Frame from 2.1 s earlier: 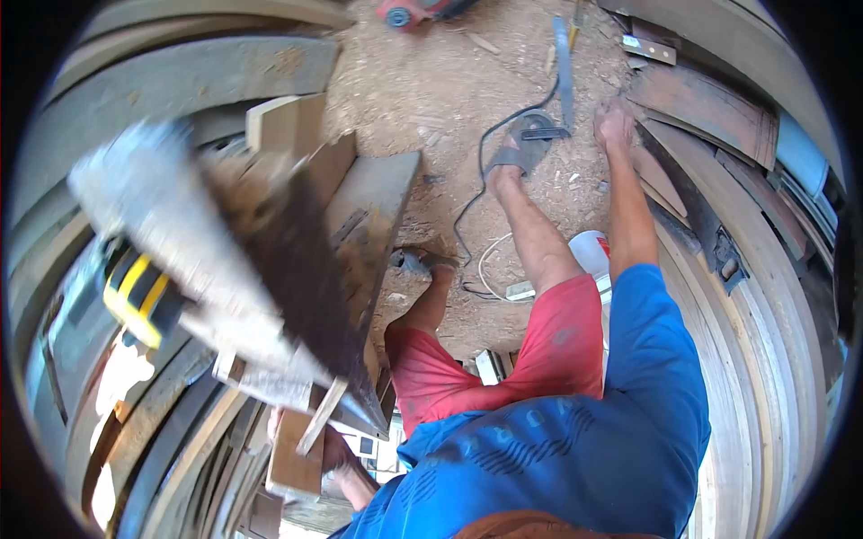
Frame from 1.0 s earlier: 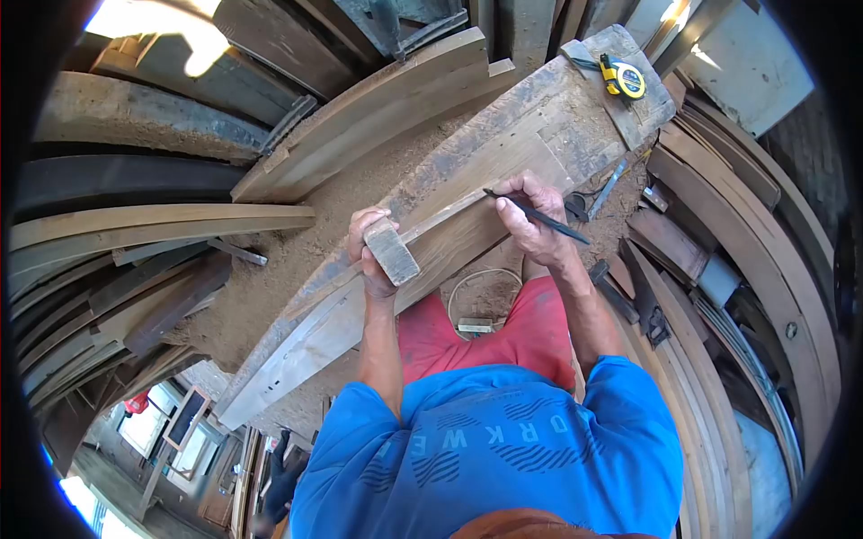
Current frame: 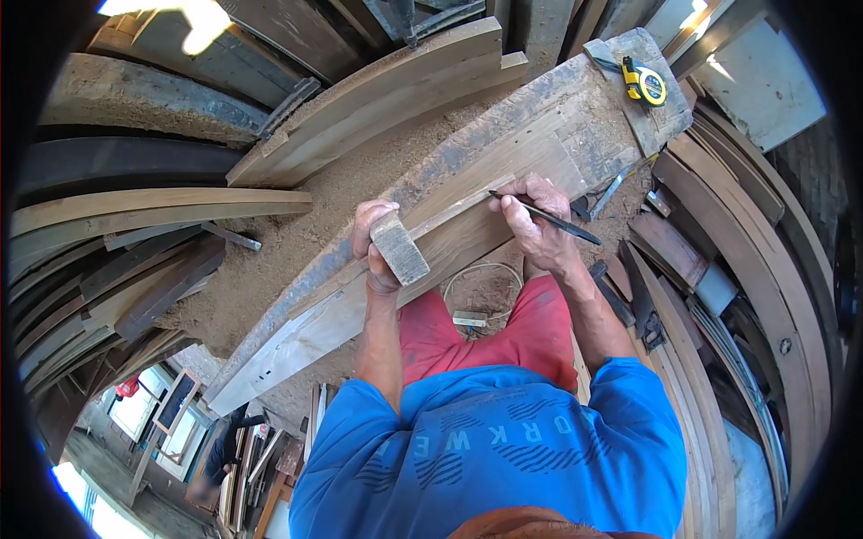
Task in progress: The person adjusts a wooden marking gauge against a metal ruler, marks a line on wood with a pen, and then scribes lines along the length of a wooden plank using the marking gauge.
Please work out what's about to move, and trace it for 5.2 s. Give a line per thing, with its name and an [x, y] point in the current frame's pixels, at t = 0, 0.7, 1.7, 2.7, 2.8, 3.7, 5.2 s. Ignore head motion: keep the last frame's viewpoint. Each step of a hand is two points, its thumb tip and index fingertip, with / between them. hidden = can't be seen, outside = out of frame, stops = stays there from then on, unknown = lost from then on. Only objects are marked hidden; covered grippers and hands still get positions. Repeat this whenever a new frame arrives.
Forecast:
wooden marking gauge: [399, 247] hidden [400, 248] [375, 237] [375, 236] [397, 358] [401, 415]
black pen: [546, 217] [546, 214] [549, 216] [585, 260] [591, 269] [598, 244] [598, 244]
right hand: [508, 201]/[506, 198] [507, 199]/[507, 201] [508, 198]/[512, 202] [582, 262]/[584, 274] [590, 272]/[593, 282] [447, 383]/[400, 335] [454, 402]/[420, 363]

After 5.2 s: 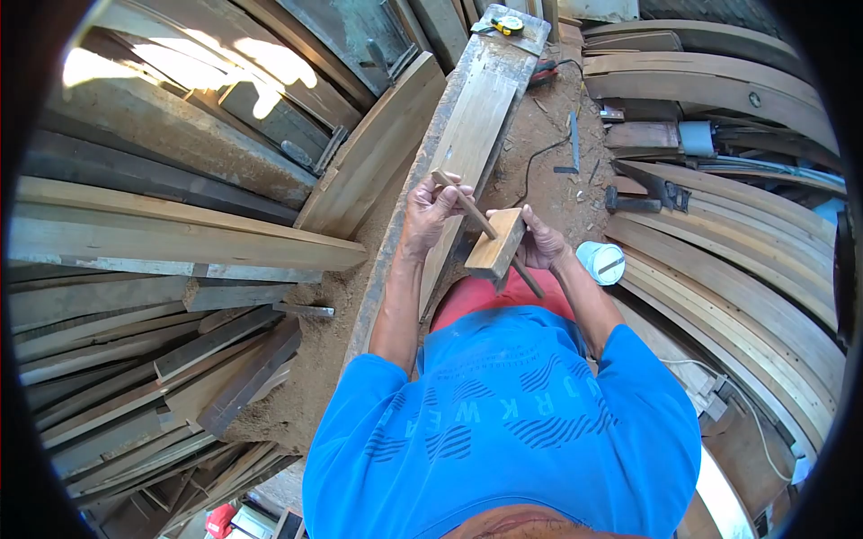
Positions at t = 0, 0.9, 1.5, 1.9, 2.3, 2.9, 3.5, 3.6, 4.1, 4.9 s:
wooden marking gauge: [496, 244] [545, 257] [517, 189] [511, 197] [510, 200] [512, 198] [521, 178] [529, 161] [537, 139] [543, 121]
long light wooden plank: [449, 229] [451, 216] [453, 252] [442, 256] [442, 247] [444, 245] [446, 243] [447, 244] [448, 242] [452, 235]
left hand: [456, 189]/[460, 180] [457, 240]/[439, 192] [475, 249]/[458, 207] stops
right hand: [524, 204]/[490, 211] [566, 246]/[548, 240] [498, 202]/[527, 178] [488, 208]/[527, 184] [486, 198]/[522, 186] [489, 197]/[517, 186] [496, 175]/[520, 167] [502, 159]/[524, 156] [511, 140]/[531, 141] [516, 118]/[531, 126]

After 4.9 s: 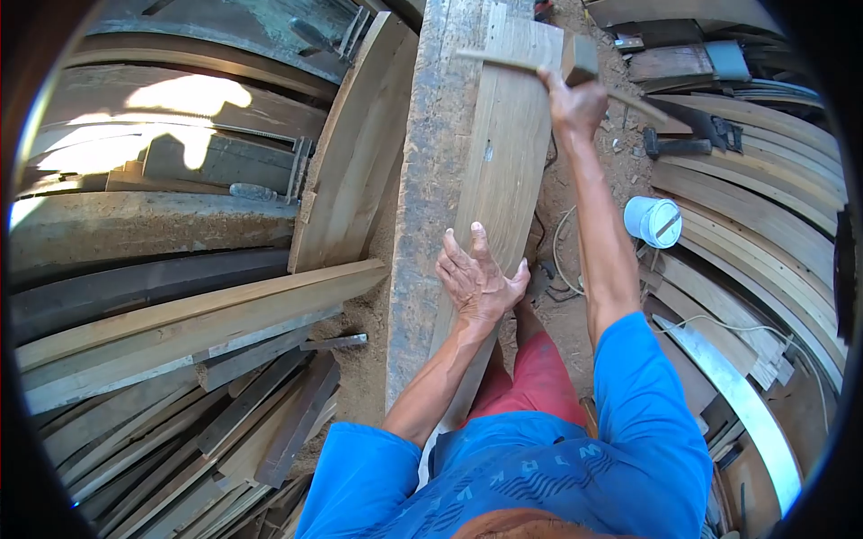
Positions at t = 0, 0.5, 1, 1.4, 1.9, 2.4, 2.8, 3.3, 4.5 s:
wooden marking gauge: [578, 62] [577, 19] [577, 2] [582, 47] [582, 20] [561, 175] [570, 135] [541, 253] [558, 186]
long light wooden plank: [483, 265] [483, 273] [483, 271] [480, 271] [478, 270] [478, 274] [475, 307] [469, 316] [469, 317]
left hand: [519, 265]/[475, 224] [518, 264]/[475, 223] [517, 265]/[477, 222] [518, 264]/[474, 222] [517, 263]/[473, 222] [518, 264]/[471, 224] [506, 272]/[468, 237] [490, 349]/[455, 323] [490, 351]/[451, 326]
right hand: [538, 65]/[561, 74] [535, 28]/[560, 34] [542, 5]/[574, 20] [548, 55]/[581, 53] [538, 28]/[562, 34] [525, 184]/[558, 156] [534, 152]/[562, 128] [504, 262]/[539, 237] [517, 200]/[541, 201]

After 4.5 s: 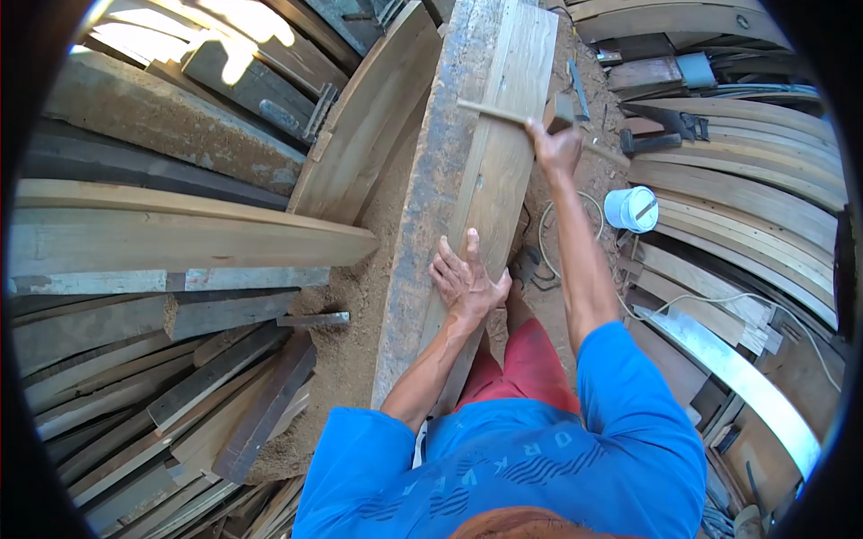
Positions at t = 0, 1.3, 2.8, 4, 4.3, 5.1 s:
wooden marking gauge: [560, 113] [524, 252] [536, 186] [513, 269] [520, 246] [526, 218]
long light wooden plank: [485, 226] [455, 321] [459, 314] [445, 337] stops
left hand: [503, 272]/[470, 228] [462, 387]/[435, 362] [460, 383]/[430, 358] [456, 390]/[425, 369] stops
right hand: [528, 122]/[545, 130] [498, 257]/[527, 236] [501, 202]/[529, 189] [481, 276]/[512, 262] [487, 259]/[520, 240] [493, 234]/[522, 219]

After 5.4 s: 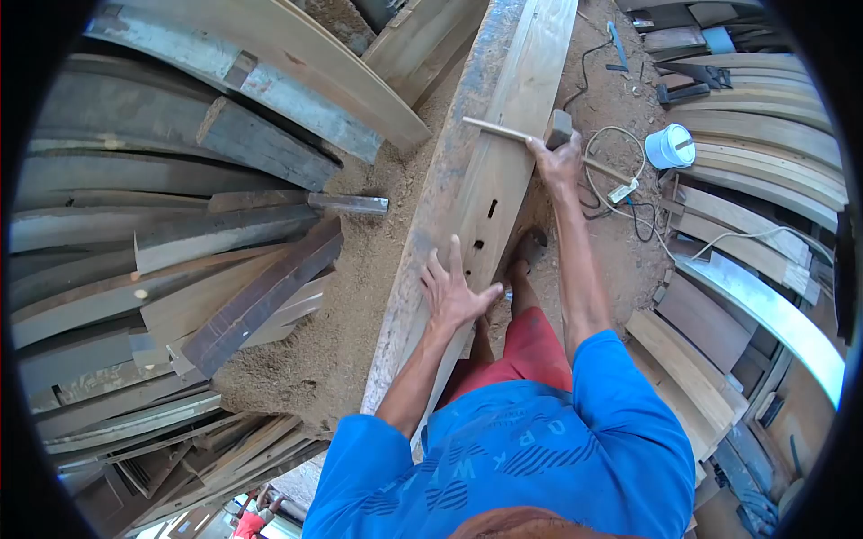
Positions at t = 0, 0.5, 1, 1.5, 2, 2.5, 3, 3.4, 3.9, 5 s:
wooden marking gauge: [560, 131] [540, 204] [545, 186] [552, 162] [577, 68] [537, 205] [520, 254] [513, 268] [548, 170] [489, 324]
long light wooden plank: [498, 178] [493, 183] [494, 190] [496, 181] [497, 179] [499, 188] [487, 194] [493, 186] [494, 183] [487, 218]
left hand: [494, 290]/[453, 235] [486, 301]/[460, 251] [486, 301]/[460, 251] [487, 300]/[461, 250] [487, 300]/[460, 250] [484, 305]/[448, 259] [464, 349]/[430, 310] [465, 348]/[431, 309] [465, 348]/[433, 309] [447, 376]/[408, 342]
right hand: [530, 138]/[559, 125] [507, 207]/[540, 190] [516, 186]/[543, 174] [521, 166]/[552, 150] [547, 75]/[572, 75] [506, 214]/[539, 198] [486, 261]/[515, 245] [485, 269]/[516, 254] [515, 180]/[546, 165] [462, 330]/[496, 313]

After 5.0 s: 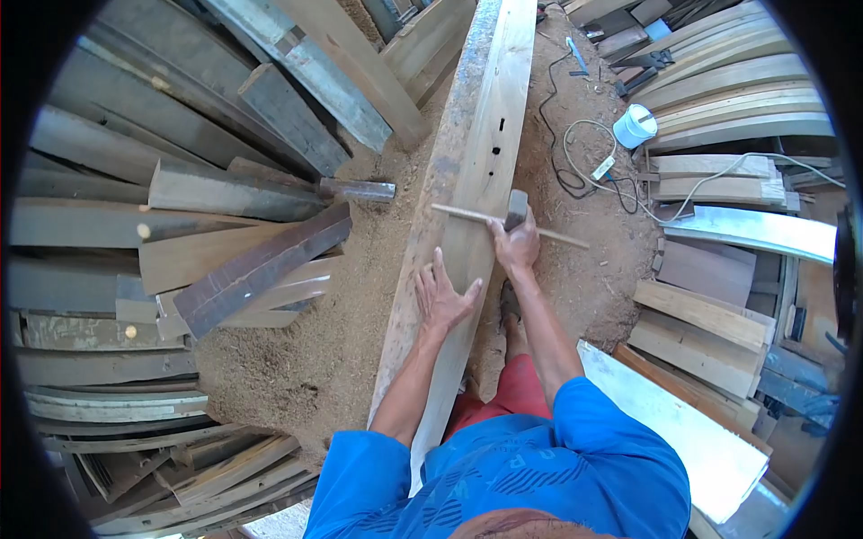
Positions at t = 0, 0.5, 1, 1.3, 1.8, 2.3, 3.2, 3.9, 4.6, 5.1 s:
wooden marking gauge: [516, 213] [523, 184] [527, 158] [530, 128] [503, 271] [505, 267] [519, 186] [478, 355] [484, 349] [511, 230]
long light wooden plank: [500, 108] [492, 115] [496, 110] [497, 107] [490, 131] [475, 175] [483, 150] [456, 237] [465, 224] [472, 205]
left hand: [481, 290]/[437, 249] [477, 327]/[438, 283] [475, 326]/[437, 282] [476, 326]/[438, 282] [445, 328]/[419, 308] [427, 354]/[416, 354] [424, 353]/[414, 349] [447, 424]/[411, 396] stops
right hand: [492, 222]/[520, 203] [496, 196]/[522, 181] [501, 168]/[527, 156] [506, 138]/[527, 133] [476, 283]/[504, 259] [475, 276]/[504, 260] [493, 198]/[516, 188] [452, 364]/[482, 346] [456, 353]/[488, 336] [484, 242]/[510, 230]

